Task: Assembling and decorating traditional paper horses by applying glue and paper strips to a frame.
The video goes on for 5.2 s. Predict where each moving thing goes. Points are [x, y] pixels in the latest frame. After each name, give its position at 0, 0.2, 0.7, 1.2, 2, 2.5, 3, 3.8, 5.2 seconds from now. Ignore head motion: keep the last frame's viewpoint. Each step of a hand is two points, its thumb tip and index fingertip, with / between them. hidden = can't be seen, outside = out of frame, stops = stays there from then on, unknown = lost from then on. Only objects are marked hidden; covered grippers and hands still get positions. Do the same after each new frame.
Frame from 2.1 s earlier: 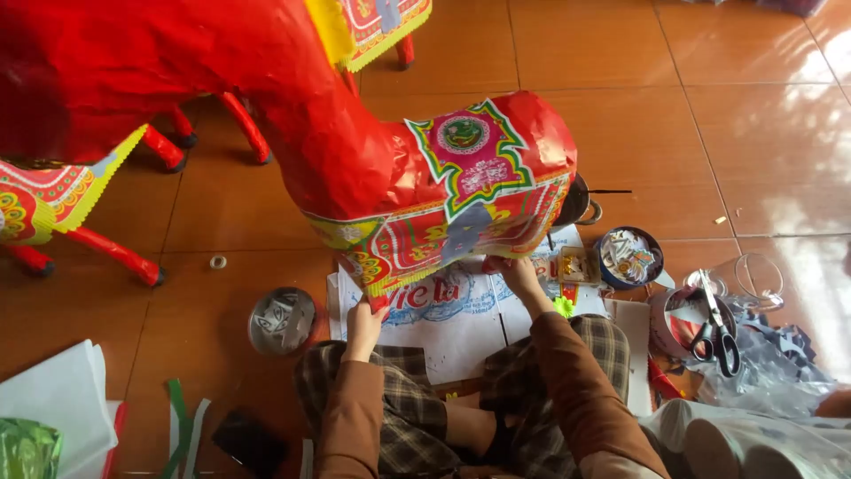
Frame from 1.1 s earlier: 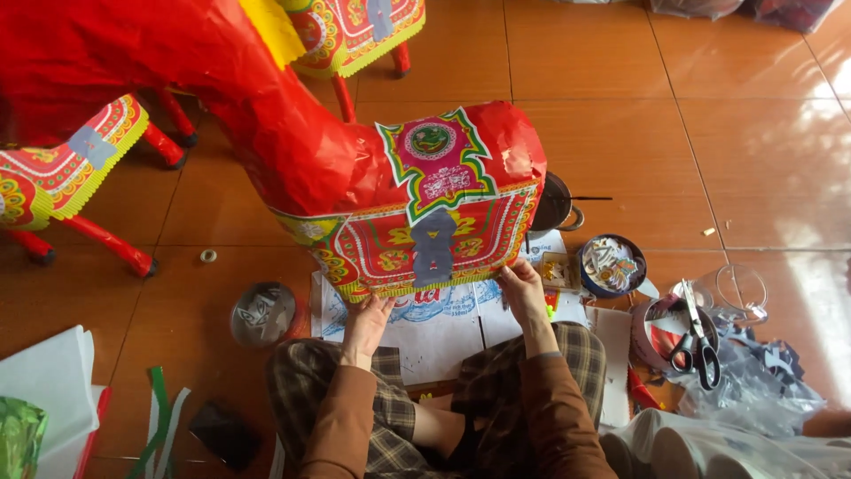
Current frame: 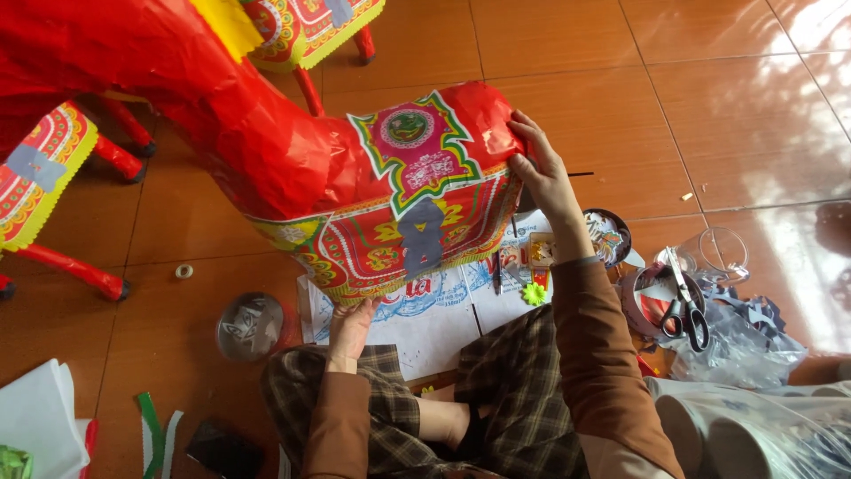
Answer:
red paper horse: [379, 180] [380, 183] [386, 184] [382, 181] [396, 178] [398, 166] [404, 160] [406, 174] [398, 173]
glue brush with white tip: hidden hidden hidden hidden hidden [555, 190] [290, 124] [218, 79] hidden
left hand: [372, 298]/[362, 281] [371, 299]/[365, 285] [357, 295]/[352, 284] [356, 292]/[352, 299] [359, 302]/[353, 306] [361, 299]/[341, 284] [365, 294]/[356, 284] [369, 294]/[356, 285] [272, 450]/[280, 461]
right hand: [506, 155]/[506, 123] [510, 151]/[508, 121] [517, 151]/[516, 122] [519, 146]/[516, 117] [553, 228]/[544, 217] [558, 213]/[548, 197] [364, 205]/[343, 176] [317, 170]/[302, 153] [546, 270]/[544, 267]

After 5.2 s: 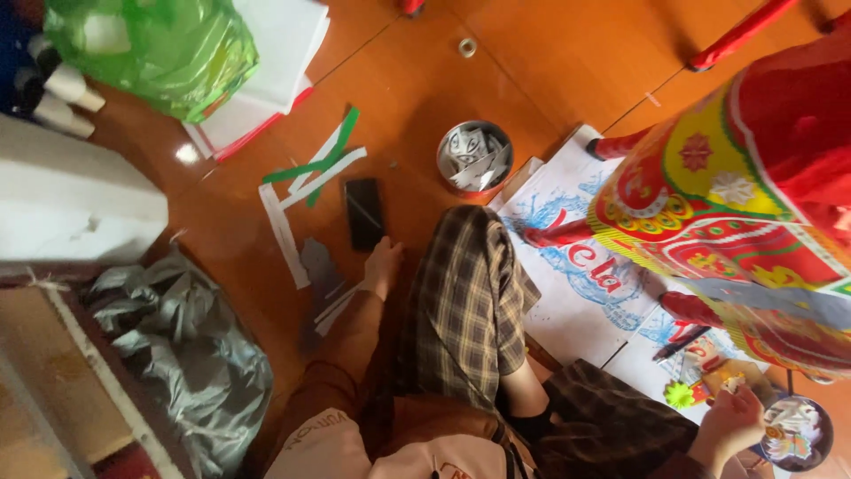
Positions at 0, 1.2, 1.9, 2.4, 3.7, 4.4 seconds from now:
white fringed paper strip: [335, 309] hidden [774, 14] outside [810, 45] [810, 45]
left hand: [399, 244]/[395, 256] [402, 237]/[410, 248] outside unknown
right hand: [730, 394]/[732, 390] [725, 385]/[725, 374] [720, 383]/[722, 372] [716, 386]/[715, 371] [701, 380]/[704, 372] [779, 445]/[775, 440]

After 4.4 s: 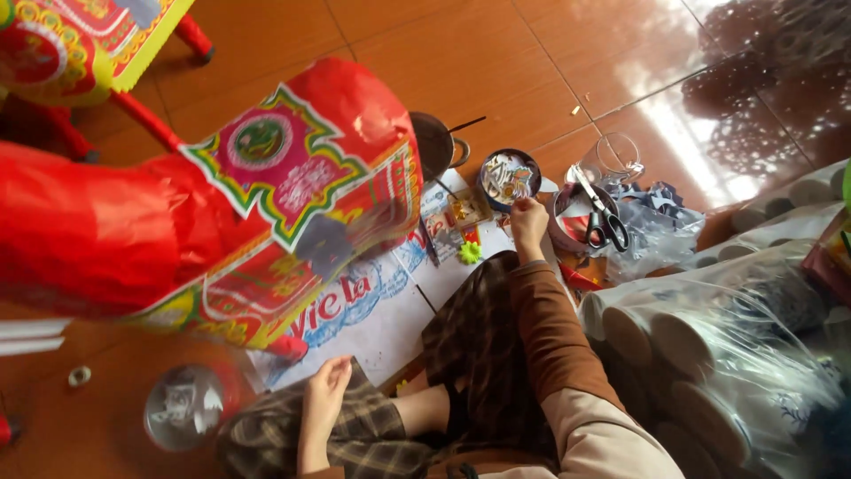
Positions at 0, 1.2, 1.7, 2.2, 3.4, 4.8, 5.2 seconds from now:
left hand: [349, 368]/[352, 361] [350, 357]/[350, 353] [350, 354]/[352, 351] [354, 353]/[356, 349] [355, 352]/[358, 348] [188, 407]/[176, 419] [229, 384]/[225, 390]
right hand: [515, 205]/[511, 205] [553, 181]/[551, 183] [565, 189]/[562, 203] [588, 199]/[580, 202] [410, 185]/[400, 181] [267, 328]/[254, 319] [324, 319]/[318, 316]

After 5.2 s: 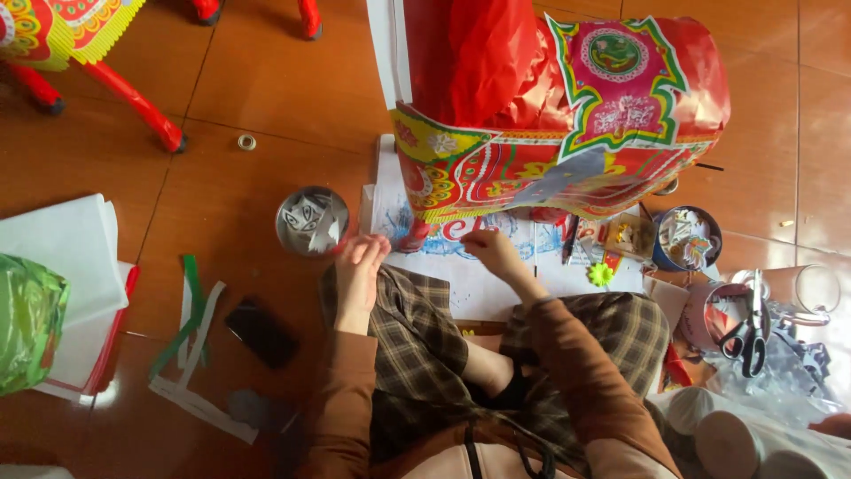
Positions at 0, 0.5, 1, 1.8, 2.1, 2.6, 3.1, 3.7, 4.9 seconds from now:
red paper horse: [539, 113] [539, 113] [539, 113] [539, 113] [539, 113] [539, 113] [539, 113] [536, 118] [463, 120]
colorful paper ornament cutout: hidden hidden [485, 250] outside outside outside outside outside hidden
left hand: [380, 239]/[375, 241] [362, 229]/[365, 225] [363, 229]/[364, 225] unknown
right hand: [463, 243]/[459, 237] [429, 200]/[426, 193] [500, 249]/[503, 246] outside outside unknown

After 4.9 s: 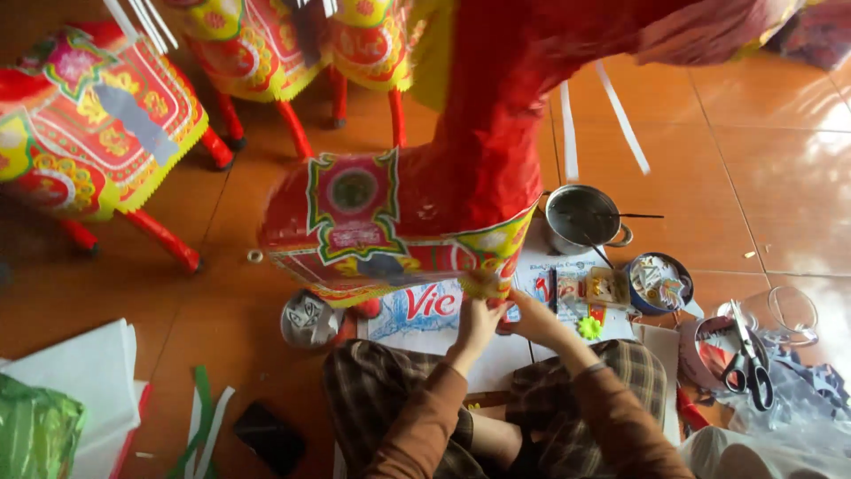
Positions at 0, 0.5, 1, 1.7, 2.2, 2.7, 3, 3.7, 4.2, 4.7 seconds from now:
red paper horse: [425, 213] [450, 223] [465, 208] [453, 216] [461, 211] [461, 208] [461, 203] [462, 198] [473, 193] [477, 200]
glue brush with white tip: [602, 255] [602, 255] [602, 255] [602, 255] [602, 255] [602, 255] [602, 255] [577, 241] [603, 223] [738, 102]
left hand: [509, 300]/[504, 301] [382, 310]/[361, 299] [388, 297]/[366, 284] [376, 311]/[370, 302] [371, 298]/[369, 291] [366, 293]/[363, 284] [364, 294]/[361, 289] [396, 298]/[377, 283] [399, 290]/[387, 276] [399, 292]/[383, 271]
right hand: [503, 322]/[500, 291] [503, 303]/[506, 290] [512, 292]/[520, 286] [553, 284]/[548, 294] [515, 284]/[522, 271] [512, 285]/[518, 278] [530, 283]/[526, 278] [589, 260]/[581, 255] [602, 262]/[595, 254] [695, 211]/[697, 183]

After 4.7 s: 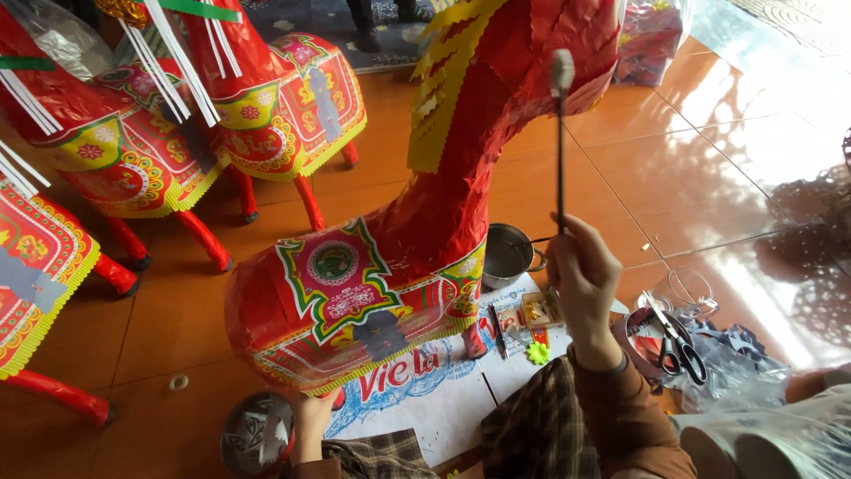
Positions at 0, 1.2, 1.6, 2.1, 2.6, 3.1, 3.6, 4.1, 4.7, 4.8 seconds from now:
glue brush with white tip: [560, 153] [413, 350] [380, 361] [360, 367] [365, 376] [360, 458] [409, 401] [422, 399] hidden hidden
white fringed paper strip: hidden outside outside outside outside outside [352, 408] [366, 392] [281, 455] [263, 463]
left hand: [343, 380]/[321, 363] outside outside outside outside [239, 478]/[240, 464] [353, 397]/[348, 377] [370, 394]/[368, 371] [248, 470]/[237, 452] outside/[212, 467]
right hand: [564, 243]/[556, 220] [451, 371]/[453, 361] [424, 373]/[424, 372] [414, 378]/[412, 377] [416, 386]/[416, 390] [421, 439]/[416, 442] [460, 415]/[454, 415] [475, 411]/[470, 409] [538, 267]/[546, 251] [564, 240]/[574, 226]

